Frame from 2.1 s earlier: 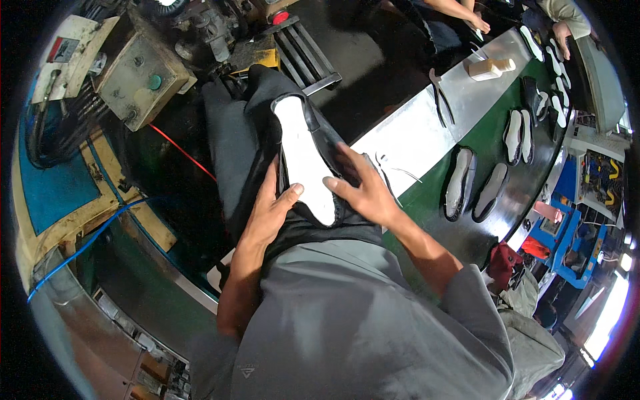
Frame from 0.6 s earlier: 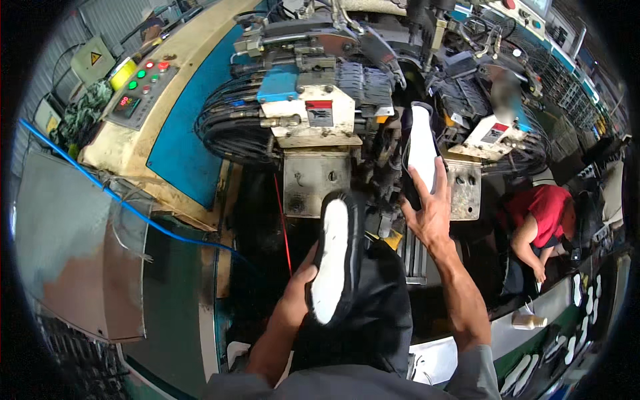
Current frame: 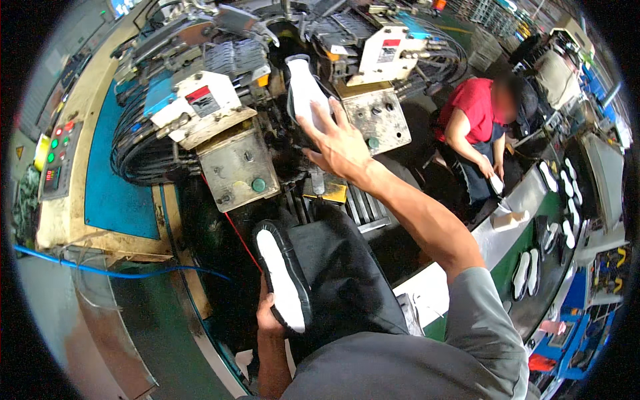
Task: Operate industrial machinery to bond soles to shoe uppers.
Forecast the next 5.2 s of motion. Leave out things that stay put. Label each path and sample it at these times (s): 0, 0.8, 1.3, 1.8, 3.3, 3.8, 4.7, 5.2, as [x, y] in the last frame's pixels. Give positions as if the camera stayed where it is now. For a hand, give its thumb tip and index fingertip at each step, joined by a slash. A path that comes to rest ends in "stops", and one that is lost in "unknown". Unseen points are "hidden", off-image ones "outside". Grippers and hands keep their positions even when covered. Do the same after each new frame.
black shoe with white insole: [282, 277] [323, 261] [313, 246] [328, 275] hidden hidden hidden hidden
black shoe with white insole: [308, 97] [290, 51] [295, 74] stops
black shoe with white insole: [454, 323] [454, 323] [454, 323] [454, 323] [459, 329] [460, 301] [414, 349] [423, 341]
left hand: [271, 295]/[278, 266] [314, 266]/[310, 249] [310, 268]/[295, 231] [336, 300]/[310, 262] [340, 261]/[342, 260] [430, 265]/[430, 245] [346, 267]/[348, 250] [351, 263]/[349, 247]
right hand: [309, 153]/[300, 117] [283, 88]/[278, 59] [303, 122]/[307, 94] [325, 260]/[346, 217] [445, 337]/[467, 336] [441, 303]/[449, 297] [369, 280]/[372, 256] [354, 281]/[365, 250]

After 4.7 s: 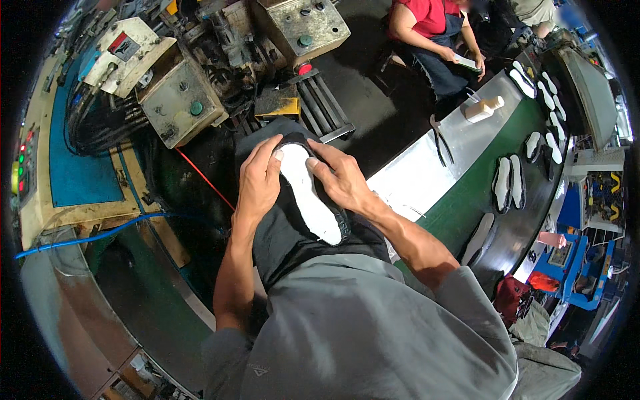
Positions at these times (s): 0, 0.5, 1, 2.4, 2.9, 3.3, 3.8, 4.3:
black shoe with white insole: outside outside outside [236, 13] [192, 85] [224, 187] [241, 181] [253, 159]
black shoe with white insole: [311, 193] [319, 190] [319, 187] [344, 98] outside outside outside outside
left hand: [280, 153]/[280, 134] [286, 148]/[285, 135] [290, 148]/[285, 137] [216, 18]/[218, 23] [157, 96]/[206, 73] [203, 191]/[233, 179] [221, 184]/[245, 176] [234, 169]/[252, 170]
right hand: [310, 164]/[311, 139] [293, 168]/[303, 134] [301, 157]/[309, 136] [348, 169]/[348, 130] [234, 44]/[216, 17] [216, 51]/[202, 23] [213, 39]/[204, 15] [191, 1]/outside

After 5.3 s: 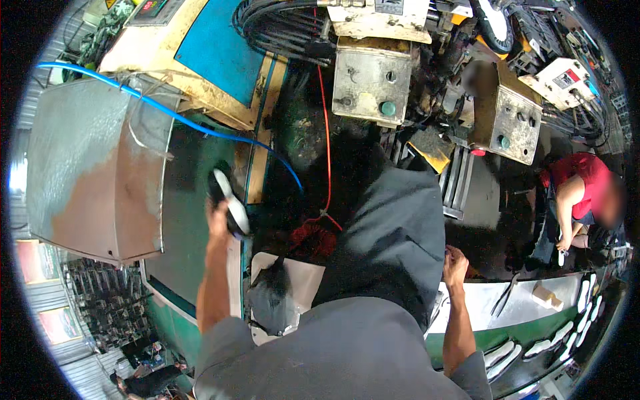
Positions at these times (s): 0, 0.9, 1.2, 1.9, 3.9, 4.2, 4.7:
black shoe with white insole: hidden [426, 377] [425, 377] [474, 280] [442, 281] [437, 277] [439, 272]
left hand: [226, 201]/[222, 193] [431, 241]/[437, 237] [440, 252]/[445, 247] [457, 261]/[466, 231] [445, 233]/[453, 218] [444, 235]/[447, 220] [419, 273]/[423, 243]
right hand: [446, 252]/[447, 245] [417, 381]/[419, 394] [422, 373]/[424, 387] [460, 284]/[468, 266] [446, 248]/[466, 222] [449, 244]/[460, 223] [421, 295]/[455, 280]

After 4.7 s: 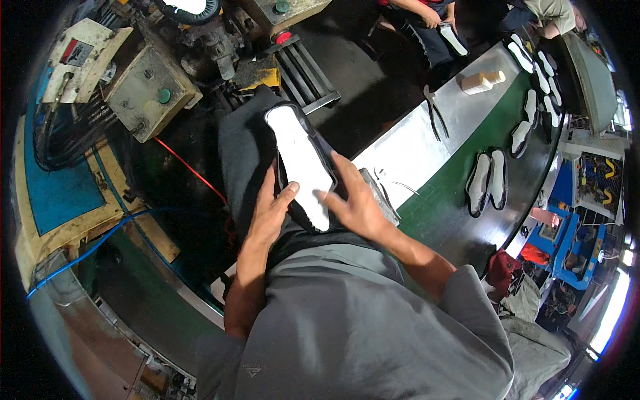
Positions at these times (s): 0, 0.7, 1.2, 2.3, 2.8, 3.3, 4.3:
black shoe with white insole: [188, 8] [188, 8] outside [192, 169] [220, 129] [226, 126] [188, 197]
black shoe with white insole: [301, 166] [295, 153] [307, 54] outside hidden hidden hidden
left hand: [298, 183]/[280, 156] [261, 118]/[261, 108] outside [180, 177]/[216, 157] [207, 142]/[232, 135] [209, 134]/[233, 135] [198, 209]/[198, 186]
right hand: [320, 198]/[338, 152] [323, 211]/[303, 188] [325, 142]/[314, 97] [178, 40]/[165, 6] [150, 0]/outside outside [227, 181]/[223, 175]

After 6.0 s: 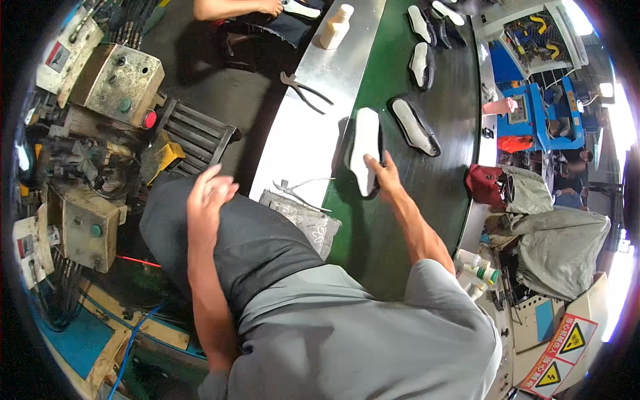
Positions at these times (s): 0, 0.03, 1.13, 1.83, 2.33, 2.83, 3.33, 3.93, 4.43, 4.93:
black shoe with white insole: [365, 152] [357, 150] [193, 253] [195, 255] [194, 260] [197, 256] [206, 245] [210, 234] [187, 229] [185, 223]
left hand: [220, 186]/[217, 168] [229, 179]/[224, 159] [150, 228]/[149, 220] [161, 232]/[153, 215] [160, 237]/[152, 221] [165, 231]/[160, 215] [173, 224]/[172, 211] [223, 257]/[202, 238] [173, 232]/[158, 226] [150, 208]/[153, 199]
right hand: [365, 157]/[375, 149] [359, 158]/[367, 150] [163, 216]/[164, 207] [170, 238]/[166, 198] [176, 240]/[165, 206] [176, 244]/[159, 205] [178, 226]/[170, 199] [242, 236]/[228, 210] [241, 261]/[204, 256] [237, 255]/[204, 240]

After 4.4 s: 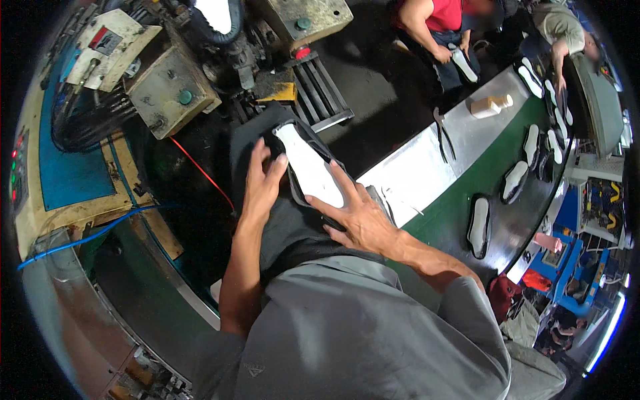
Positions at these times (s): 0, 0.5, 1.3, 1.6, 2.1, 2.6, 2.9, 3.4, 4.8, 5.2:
black shoe with white insole: [215, 15] [215, 15] [153, 103] [187, 161] [224, 168] [246, 143] [239, 128] [249, 137] [214, 229] hidden
black shoe with white insole: [311, 167] [321, 163] outside outside outside outside outside hidden hidden hidden
left hand: [282, 158]/[262, 141] [267, 120]/[269, 115] [114, 142]/[173, 101] [159, 180]/[194, 155] [202, 181]/[221, 158] [224, 146]/[232, 133] [217, 142]/[224, 120] [246, 159]/[223, 124] [211, 238]/[196, 231] [147, 232]/[142, 227]
right hand: [331, 227]/[309, 200] [339, 220]/[325, 188] [220, 34]/[204, 6] [214, 39]/[198, 12] [210, 37]/[192, 13] outside outside [237, 105]/[253, 83] [289, 168]/[287, 164] [319, 162]/[315, 157]

